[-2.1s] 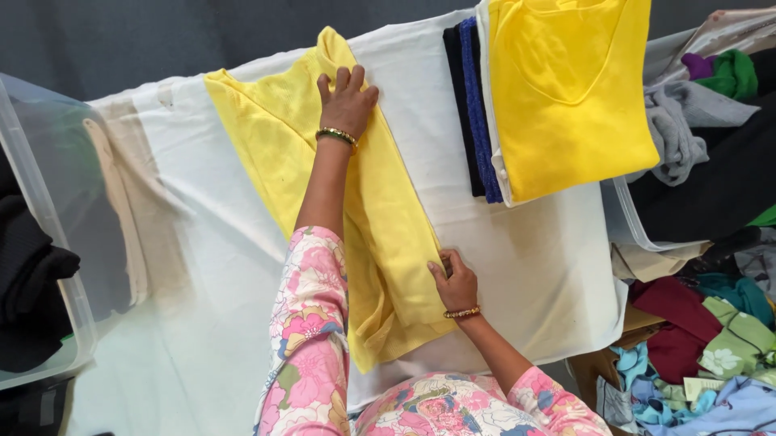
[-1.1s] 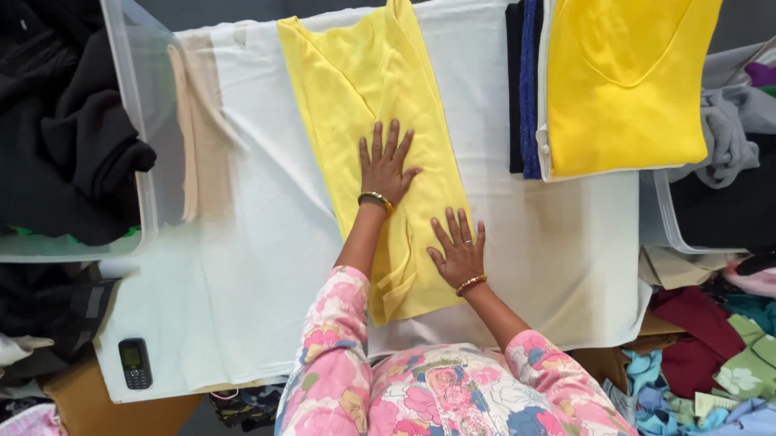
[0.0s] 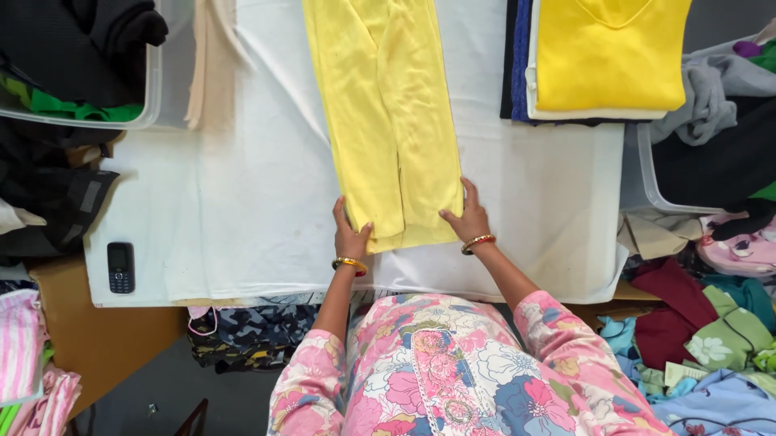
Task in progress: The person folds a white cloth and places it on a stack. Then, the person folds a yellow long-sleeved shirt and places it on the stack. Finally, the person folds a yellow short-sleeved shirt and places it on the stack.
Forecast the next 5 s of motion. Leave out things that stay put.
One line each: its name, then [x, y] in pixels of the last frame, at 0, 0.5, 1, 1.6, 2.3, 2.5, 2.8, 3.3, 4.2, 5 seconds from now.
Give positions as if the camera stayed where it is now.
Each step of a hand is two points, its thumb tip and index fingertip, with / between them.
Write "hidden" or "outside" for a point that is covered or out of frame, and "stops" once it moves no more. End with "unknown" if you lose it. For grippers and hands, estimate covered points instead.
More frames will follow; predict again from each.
pale yellow long-sleeved shirt: [386, 103] [382, 116] [377, 61] [386, 24] [392, 7] [390, 120] [394, 112] [400, 127] [388, 103] [393, 116]
left hand: [369, 221]/[341, 197] [357, 250]/[357, 228] [334, 142]/[334, 124] outside [325, 90]/[312, 40] [344, 194]/[354, 182] [328, 188]/[336, 178] [353, 75]/[328, 47] [339, 146]/[326, 131] [352, 175]/[345, 188]
right hand: [441, 212]/[464, 178] [458, 231]/[453, 225] [458, 125]/[458, 107] outside [487, 62]/[487, 48] [461, 188]/[444, 178] [474, 180]/[462, 166] [437, 64]/[456, 36] [445, 129]/[456, 105] [450, 161]/[454, 163]

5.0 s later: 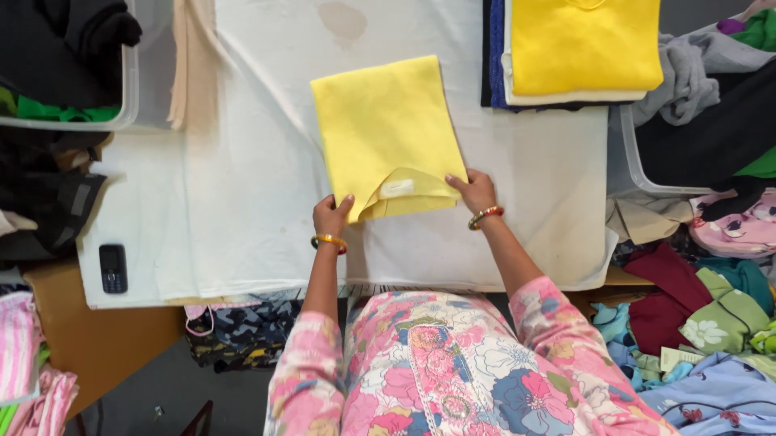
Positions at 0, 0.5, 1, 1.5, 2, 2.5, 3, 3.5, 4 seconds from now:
pale yellow long-sleeved shirt: [388, 136] [386, 139] [389, 139] [383, 136] [396, 118] [409, 99] [465, 145] [450, 177] [435, 158]
left hand: [351, 196]/[344, 208] [352, 189]/[332, 183] [356, 195]/[345, 192] [353, 207]/[340, 203] [415, 176]/[426, 156] [442, 147]/[443, 130] [456, 176]/[459, 168] [381, 125]/[385, 133] [388, 137]/[366, 120]
right hand: [447, 177]/[452, 178] [448, 171]/[456, 167] [443, 176]/[445, 173] [438, 182]/[460, 153] [423, 176]/[434, 156] [415, 171]/[420, 153] [483, 159]/[490, 141] [513, 126]/[520, 114] [471, 142]/[505, 112]

